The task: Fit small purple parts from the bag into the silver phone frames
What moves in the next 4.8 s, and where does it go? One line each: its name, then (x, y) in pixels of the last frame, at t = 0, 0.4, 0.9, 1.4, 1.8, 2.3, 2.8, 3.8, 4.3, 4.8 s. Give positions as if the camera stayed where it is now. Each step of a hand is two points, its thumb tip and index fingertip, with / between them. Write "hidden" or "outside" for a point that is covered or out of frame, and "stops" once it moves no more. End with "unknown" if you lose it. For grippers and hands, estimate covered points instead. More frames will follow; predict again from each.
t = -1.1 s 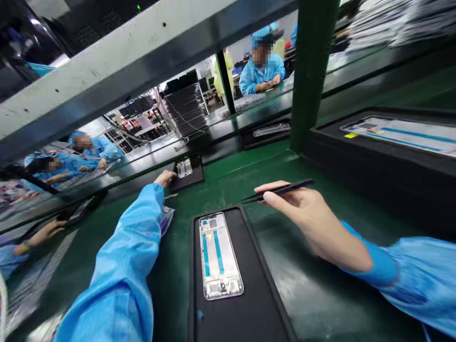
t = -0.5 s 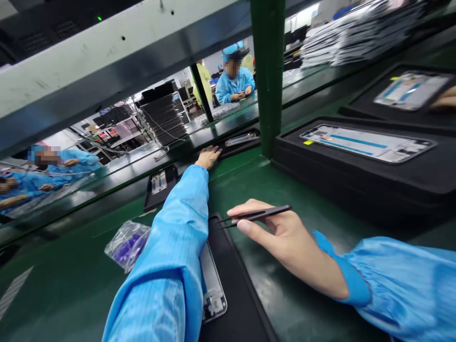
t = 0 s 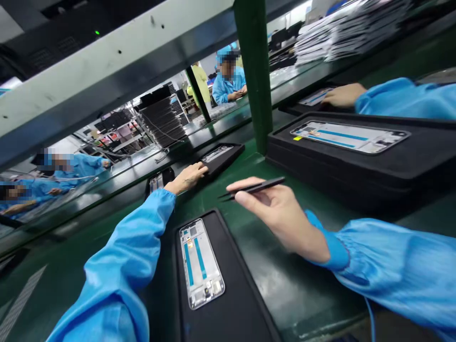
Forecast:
black tweezers: (254, 188) (271, 146) (258, 153) (210, 197) (187, 201) (143, 220) (148, 225) (144, 222) (168, 218) (170, 215)
black tray with yellow-tabbed silver phone frame: (218, 157) (127, 287) (183, 313) (186, 301) (181, 295) stops
clear bag of purple parts: (134, 237) (134, 237) (134, 237) (134, 237) (134, 237) (129, 233) (130, 233) (122, 240) stops
left hand: (202, 174)/(206, 173) (189, 264)/(206, 252) outside (208, 301)/(204, 294) (156, 235)/(160, 236) (136, 242)/(146, 238) (142, 238)/(145, 238) (135, 230)/(141, 230) (147, 246)/(155, 244) (150, 242)/(155, 243)
right hand: (234, 192)/(228, 190) (251, 148)/(247, 145) (244, 157)/(242, 156) (199, 201)/(200, 198) (176, 210)/(176, 205) (137, 227)/(140, 227) (143, 234)/(145, 234) (138, 231)/(140, 231) (158, 229)/(164, 224) (159, 225)/(166, 221)

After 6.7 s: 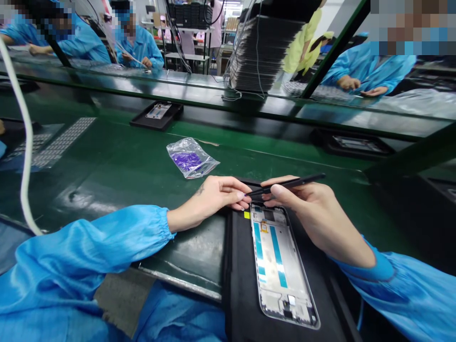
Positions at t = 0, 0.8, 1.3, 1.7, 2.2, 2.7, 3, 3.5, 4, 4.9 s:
black tweezers: (286, 184) (305, 215) (303, 218) (302, 221) (297, 228) (299, 225) (300, 222) (298, 222) (299, 220) (299, 226)
left hand: (249, 195)/(251, 192) (250, 198)/(257, 199) (253, 203)/(259, 202) stops
right hand: (267, 184)/(260, 186) (285, 215)/(278, 207) (281, 218)/(273, 209) (280, 220)/(271, 209) (278, 222)/(268, 210) (279, 222)/(269, 209) (279, 218)/(271, 207) (278, 221)/(269, 209) (279, 220)/(269, 211) (278, 225)/(267, 211)

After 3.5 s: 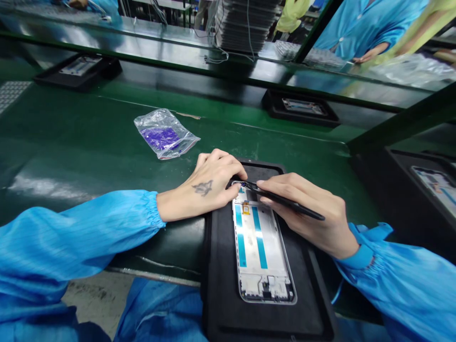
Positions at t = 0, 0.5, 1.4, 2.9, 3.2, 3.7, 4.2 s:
black tweezers: (285, 200) (286, 198) (285, 204) (313, 183) (309, 187) (301, 172) (300, 171)
left hand: (238, 183)/(244, 181) (238, 183)/(244, 181) (237, 183)/(244, 179) (248, 177)/(247, 184) stops
right hand: (263, 199)/(254, 188) (264, 199)/(254, 190) (262, 203)/(251, 190) (280, 181)/(273, 175) (277, 185)/(269, 179) (280, 172)/(274, 176) (279, 171)/(272, 172)

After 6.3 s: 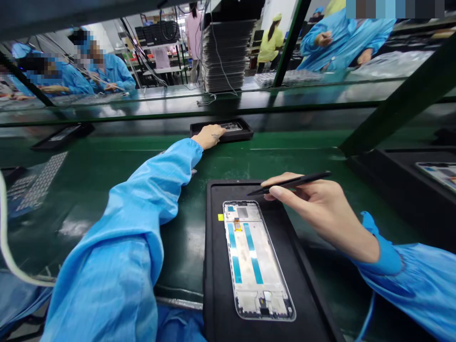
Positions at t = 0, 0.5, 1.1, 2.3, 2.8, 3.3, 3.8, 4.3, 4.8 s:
black tweezers: (289, 183) (258, 185) (256, 200) (259, 209) (259, 199) (264, 197) (262, 197) (262, 195) (267, 183)
black tray with silver phone frame: (222, 129) (231, 154) stops
left hand: (217, 139)/(222, 135) (227, 166)/(231, 163) (229, 200)/(234, 197) (230, 203)/(233, 199) (230, 204)/(234, 198) (230, 205)/(234, 198) (230, 205)/(234, 198) (230, 204)/(234, 200) (235, 202)/(235, 202)
right hand: (266, 186)/(263, 190) (242, 193)/(239, 194) (241, 204)/(233, 201) (245, 211)/(235, 203) (245, 203)/(236, 196) (248, 202)/(241, 196) (247, 201)/(243, 197) (246, 200)/(241, 197) (251, 186)/(252, 193)

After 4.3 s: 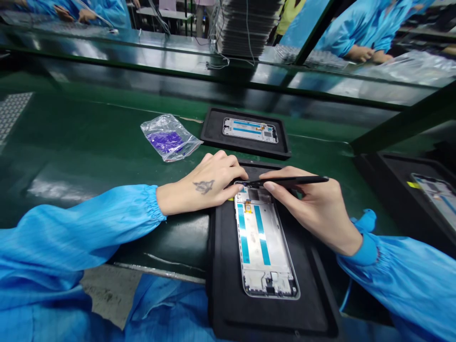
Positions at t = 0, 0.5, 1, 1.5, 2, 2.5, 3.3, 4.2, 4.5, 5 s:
black tweezers: (286, 181) (296, 168) (303, 188) (299, 186) (288, 189) (280, 202) (289, 191) (287, 183) (296, 170) (304, 189)
left hand: (243, 185)/(246, 181) (250, 183)/(248, 184) (244, 177)/(243, 183) (245, 180)/(242, 186) (243, 181)/(246, 181) (243, 182)/(245, 183) (239, 182)/(244, 181) (235, 178)/(244, 179) (247, 184)/(249, 183) (246, 175)/(243, 181)
right hand: (265, 183)/(259, 179) (277, 169)/(272, 177) (273, 187)/(265, 180) (271, 186)/(261, 181) (265, 191)/(258, 188) (261, 199)/(255, 190) (267, 192)/(260, 183) (267, 185)/(259, 181) (275, 173)/(268, 180) (277, 186)/(270, 178)

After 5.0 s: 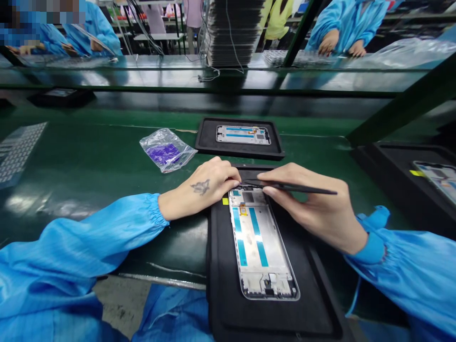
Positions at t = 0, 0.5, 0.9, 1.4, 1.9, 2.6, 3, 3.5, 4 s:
black tweezers: (289, 187) (286, 184) (285, 184) (272, 192) (269, 197) (267, 205) (277, 188) (272, 195) (271, 198)
right hand: (266, 187)/(258, 180) (263, 186)/(255, 179) (261, 186)/(254, 181) (255, 195)/(247, 190) (252, 197)/(245, 190) (257, 203)/(243, 192) (259, 190)/(251, 186) (256, 196)/(246, 191) (254, 199)/(245, 192)

